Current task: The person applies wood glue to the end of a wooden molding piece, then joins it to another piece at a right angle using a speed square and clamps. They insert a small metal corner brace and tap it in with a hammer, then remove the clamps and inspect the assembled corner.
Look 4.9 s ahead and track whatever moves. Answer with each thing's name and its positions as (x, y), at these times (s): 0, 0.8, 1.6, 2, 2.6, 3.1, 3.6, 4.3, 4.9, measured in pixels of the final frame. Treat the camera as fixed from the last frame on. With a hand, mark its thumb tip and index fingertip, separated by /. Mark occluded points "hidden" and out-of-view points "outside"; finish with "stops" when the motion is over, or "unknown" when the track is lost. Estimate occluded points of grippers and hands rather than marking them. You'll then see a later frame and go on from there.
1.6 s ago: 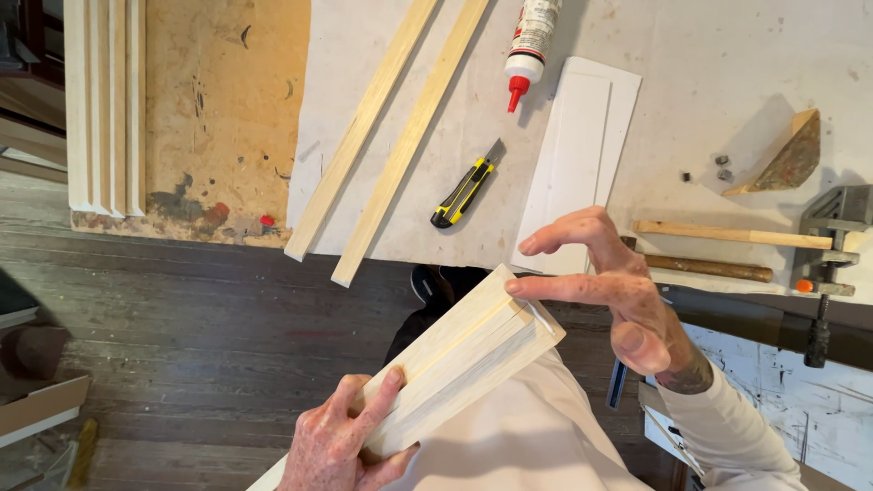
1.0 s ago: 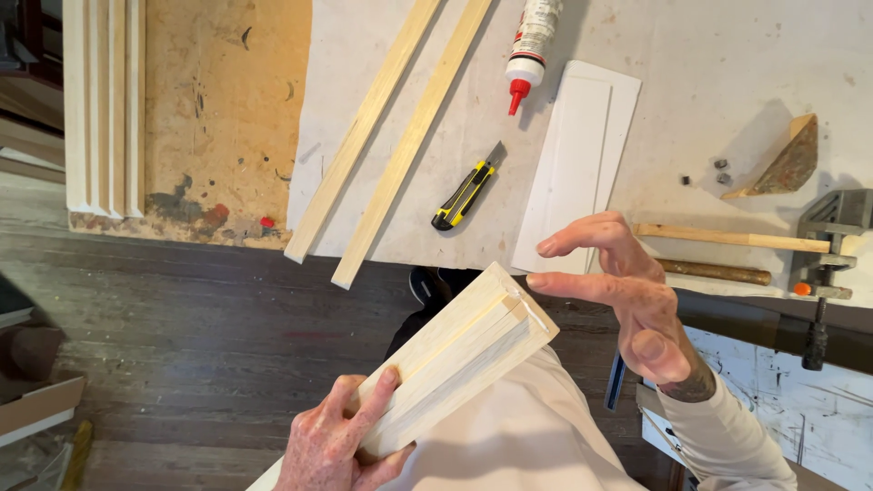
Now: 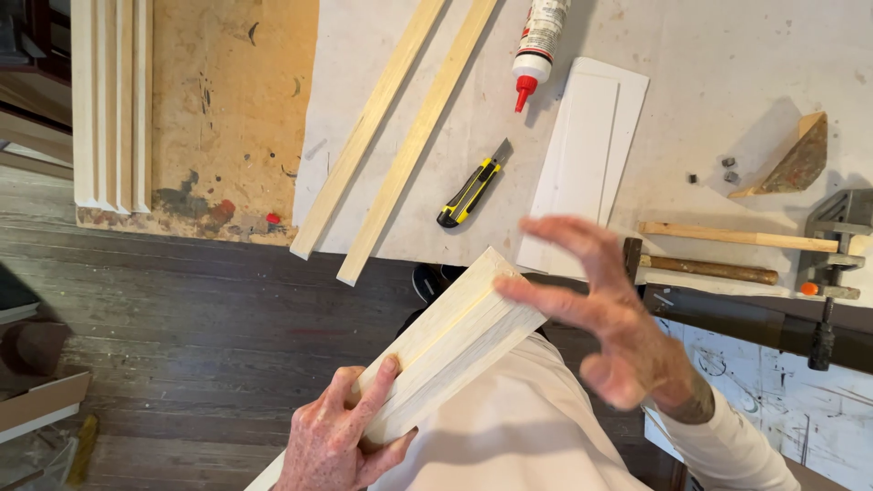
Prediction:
right hand: (601, 367)/(508, 291) (623, 353)/(525, 284) (630, 348)/(533, 285) (648, 378)/(531, 307) (657, 325)/(541, 282) (662, 334)/(547, 295) (717, 341)/(574, 318) (702, 343)/(570, 323) (731, 361)/(581, 342)

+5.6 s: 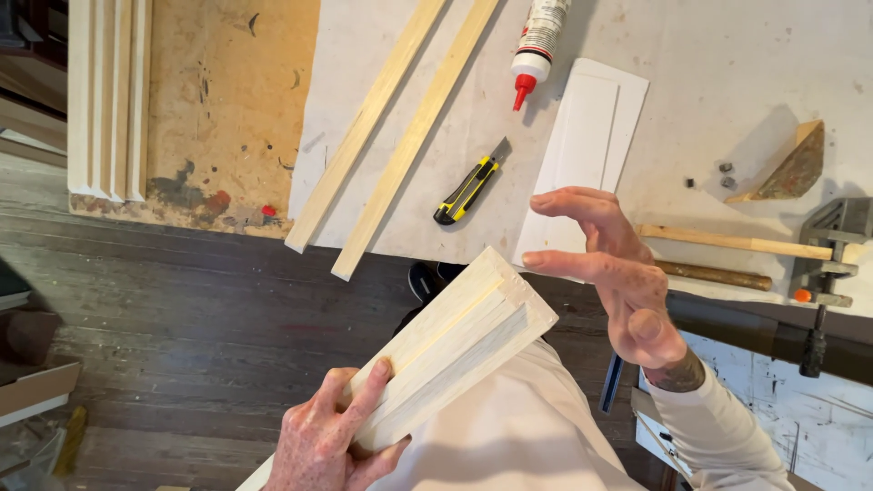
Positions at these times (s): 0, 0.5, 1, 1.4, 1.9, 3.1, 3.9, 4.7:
right hand: (637, 314)/(522, 272) (615, 309)/(504, 267) (612, 296)/(490, 256) (661, 327)/(508, 265) (649, 318)/(521, 282) (649, 344)/(531, 298) (646, 332)/(524, 293) (670, 341)/(541, 287)

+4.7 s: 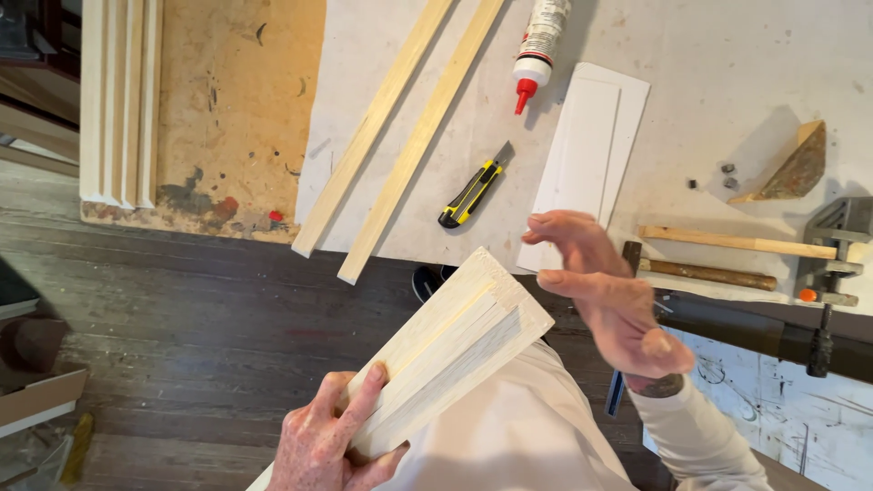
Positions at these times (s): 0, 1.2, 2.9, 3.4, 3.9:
long wooden molding: (374, 366) (399, 362) (684, 408) (777, 470) outside
short wooden molding: (427, 390) (433, 396) (693, 436) (791, 470) (687, 270)
left hand: (405, 444)/(378, 372) (409, 447)/(393, 373) (676, 489)/(695, 428) (787, 489)/(833, 438) (774, 355)/(847, 362)
right hand: (670, 339)/(543, 288) (704, 317)/(625, 284) (747, 350)/(726, 326) outside outside

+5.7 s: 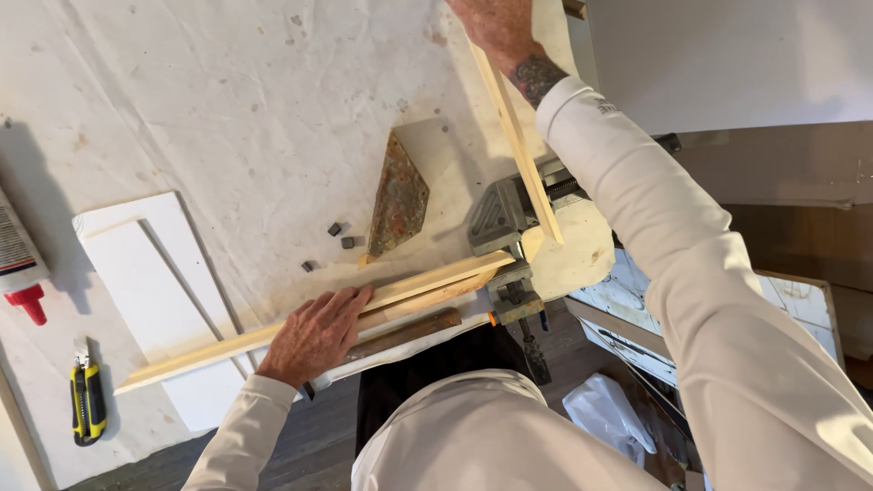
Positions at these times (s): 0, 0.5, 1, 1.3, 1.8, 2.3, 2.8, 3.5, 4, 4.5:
long wooden molding: hidden (487, 43) (483, 43) (481, 43) (485, 64) (493, 80) stops
short wooden molding: (316, 321) (325, 322) (323, 326) (325, 326) (330, 323) (333, 319) (337, 318) (337, 310) stops
triangular paint-stained block: (397, 199) (397, 199) (397, 199) (397, 199) (397, 199) (397, 199) (397, 199) (397, 199) (496, 187) (506, 206)
wooden spacer stick: (416, 303) (416, 303) (416, 303) (416, 303) (416, 303) (412, 304) (418, 296) (457, 270) stops
left hand: (351, 318)/(373, 292) (364, 319)/(373, 292) (363, 315)/(372, 294) (365, 314)/(372, 295) (371, 314)/(380, 293) (403, 316)/(411, 302) (411, 311)/(422, 297) (423, 258)/(423, 227) (490, 205)/(474, 166) (505, 223)/(485, 191)

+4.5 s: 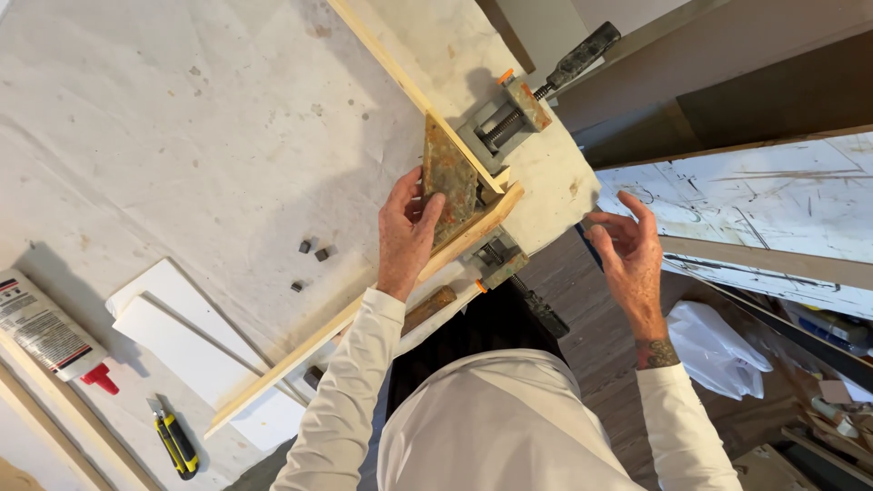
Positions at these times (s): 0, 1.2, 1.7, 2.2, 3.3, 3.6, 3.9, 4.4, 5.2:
long wooden molding: (375, 48) (375, 48) (375, 48) (375, 48) (375, 48) (375, 48) (375, 48) (375, 48) (388, 68)
wooden spacer stick: (453, 247) (453, 247) (438, 266) (435, 263) (430, 264) (428, 265) (430, 267) (427, 265) (414, 286)
black clamp screw handle: (548, 316) (548, 316) (544, 319) (545, 315) (543, 315) (542, 316) (545, 317) (527, 295) (542, 317)
left hand: (443, 196)/(423, 170) (356, 307)/(372, 286) (423, 288)/(442, 268) (436, 272)/(451, 256) (459, 253)/(463, 245) (456, 253)/(460, 245) (462, 255)/(465, 247) (456, 256)/(462, 244) (495, 238)/(479, 182)
right hand: (594, 230)/(621, 193) (564, 310)/(564, 281) (529, 330)/(541, 289) (536, 332)/(544, 298) (548, 301)/(526, 326) (548, 326)/(543, 307) (555, 308)/(532, 328) (504, 300)/(530, 317) (374, 53)/(366, 20)

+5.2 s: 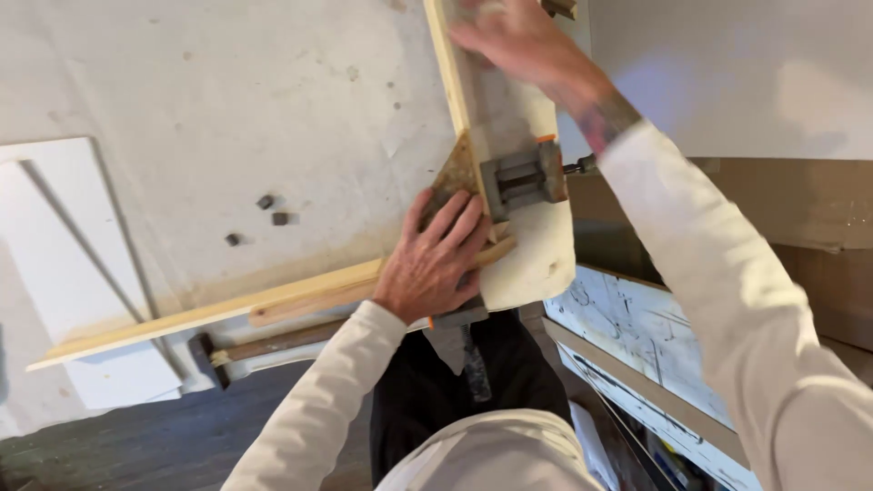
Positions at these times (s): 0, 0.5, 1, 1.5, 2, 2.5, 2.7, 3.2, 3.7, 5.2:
long wooden molding: (447, 61) (450, 84) stops
black clamp screw handle: (588, 164) (588, 164) (614, 153) (618, 159) (620, 158) (619, 156) (607, 155) (593, 160) (596, 157) (595, 170)
left hand: (472, 277)/(485, 215) (476, 258)/(490, 217) (472, 255)/(482, 217) (475, 260)/(485, 218) (474, 256)/(485, 215) (480, 258)/(485, 215) (479, 262)/(493, 216) stops
right hand: (452, 36)/(454, 3) (444, 34)/(440, 28) (624, 170)/(624, 144) (628, 178)/(616, 143) (626, 178)/(618, 139) (616, 138)/(629, 184) (609, 162)/(609, 154) (585, 176)/(614, 174) (593, 179)/(599, 152) (466, 364)/(487, 344)

